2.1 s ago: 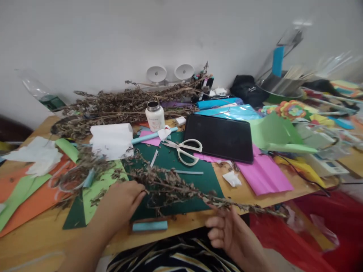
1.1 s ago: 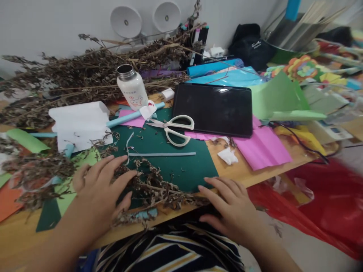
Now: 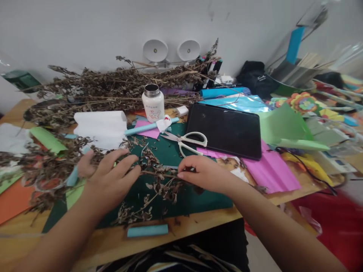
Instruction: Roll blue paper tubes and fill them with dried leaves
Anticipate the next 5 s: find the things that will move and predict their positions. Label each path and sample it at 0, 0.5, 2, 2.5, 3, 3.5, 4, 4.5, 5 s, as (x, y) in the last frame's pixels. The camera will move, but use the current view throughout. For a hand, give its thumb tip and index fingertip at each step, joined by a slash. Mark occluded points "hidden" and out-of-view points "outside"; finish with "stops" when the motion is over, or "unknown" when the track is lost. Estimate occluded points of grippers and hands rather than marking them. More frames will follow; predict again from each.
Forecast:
dried leafy branch: (130, 172) (119, 175) (116, 165) (112, 168) (115, 140) (111, 159) (105, 170) (104, 169) (102, 170)
left hand: (130, 174)/(136, 173) (122, 174)/(126, 176) (111, 167)/(112, 168) unknown
right hand: (182, 174)/(182, 179) (193, 149)/(194, 154) (210, 170)/(207, 172) (191, 183)/(189, 180) (183, 175)/(183, 177) (184, 161)/(184, 167) (169, 181)/(173, 180) (176, 175)/(175, 174) (199, 151)/(197, 155)

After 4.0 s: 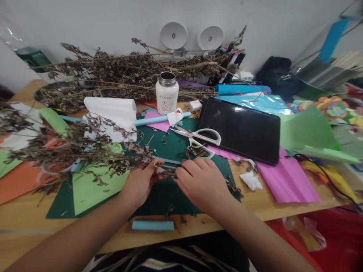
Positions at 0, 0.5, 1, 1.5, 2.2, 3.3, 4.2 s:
dried leafy branch: (113, 159) (112, 157) (110, 158) (114, 157) (116, 155) (113, 160) (114, 166)
left hand: (161, 159)/(160, 163) (159, 157)/(158, 161) (156, 154)/(157, 160) (153, 156)/(156, 160) (151, 156)/(152, 162) (147, 157)/(152, 163) (139, 162)/(146, 169)
right hand: (179, 177)/(182, 177) (186, 171)/(185, 170) (216, 148)/(213, 152) (204, 178)/(206, 176) (233, 173)/(235, 183) (199, 181)/(203, 178) (207, 180)/(210, 182)

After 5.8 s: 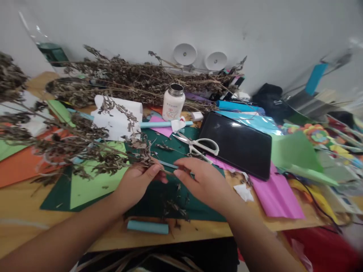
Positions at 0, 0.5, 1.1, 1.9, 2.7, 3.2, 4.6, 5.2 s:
dried leafy branch: (111, 153) (110, 145) (118, 143) (134, 146) (128, 143) (139, 147) (138, 146) (145, 145)
left hand: (161, 166)/(162, 171) (164, 168)/(166, 173) (161, 161)/(155, 166) (171, 178)/(167, 183) (164, 168)/(157, 172) (176, 182)/(171, 190) (175, 189)/(174, 200) (171, 190)/(173, 202)
right hand: (175, 171)/(172, 168) (160, 164)/(159, 165) (179, 149)/(182, 156) (161, 165)/(164, 167) (174, 156)/(180, 161) (157, 166)/(162, 169) (171, 159)/(163, 174) (158, 175)/(158, 173)

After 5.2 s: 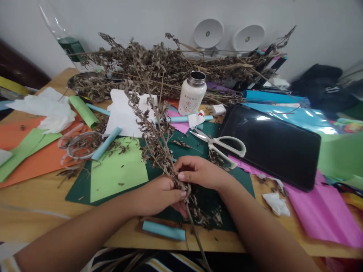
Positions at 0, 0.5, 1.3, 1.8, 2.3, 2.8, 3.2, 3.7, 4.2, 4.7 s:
dried leafy branch: (162, 144) (159, 139) (159, 140) (161, 140) (167, 140) (167, 135) (163, 131) (162, 126) (155, 127) (175, 135)
left hand: (190, 195)/(192, 209) (195, 195)/(189, 200) (189, 189)/(188, 196) (187, 182)/(185, 182) (187, 176)/(181, 168) (181, 177)/(177, 167) (182, 171)/(176, 162) (170, 163)/(166, 171) (176, 164)/(168, 160) (191, 173)/(191, 177)
right hand: (176, 178)/(175, 175) (185, 171)/(180, 174) (181, 170)/(182, 172) (181, 166)/(183, 169) (181, 166)/(184, 168) (188, 158)/(188, 160) (191, 154)/(200, 161) (170, 186)/(181, 193) (181, 180)/(176, 186) (203, 191)/(204, 205)

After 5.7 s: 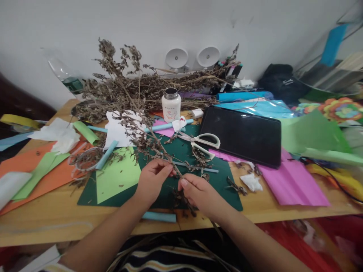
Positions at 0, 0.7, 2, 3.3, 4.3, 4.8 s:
dried leafy branch: (147, 134) (148, 135) (131, 137) (150, 121) (136, 127) (135, 128)
left hand: (172, 167)/(169, 168) (167, 165)/(168, 166) (168, 172)/(165, 176) (160, 179)/(155, 188) (163, 152)/(159, 158) (165, 157)/(163, 161)
right hand: (181, 182)/(181, 193) (181, 181)/(185, 191) (187, 182)/(186, 188) (200, 178)/(196, 184) (200, 187)/(194, 190) (199, 188)/(195, 192)

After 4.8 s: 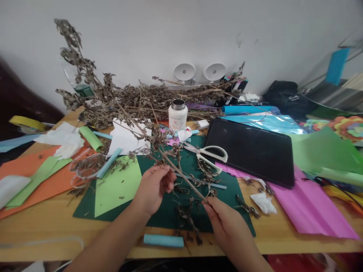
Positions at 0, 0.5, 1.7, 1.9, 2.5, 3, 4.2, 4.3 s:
dried leafy branch: (142, 136) (202, 114) (169, 121) (168, 125) (140, 144) (172, 122) (137, 175) (138, 145)
left hand: (171, 167)/(169, 173) (165, 175)/(161, 184) (196, 166)/(192, 176) (198, 169)/(189, 177) (196, 177)/(185, 185) (189, 178)/(184, 205) (200, 187)/(190, 193) (196, 178)/(192, 184)
right hand: (207, 204)/(202, 209) (235, 194)/(228, 195) (219, 211)/(213, 219) (216, 210)/(213, 224) (223, 216)/(219, 215) (223, 215)/(222, 231) (242, 196)/(235, 197) (236, 196)/(230, 201)

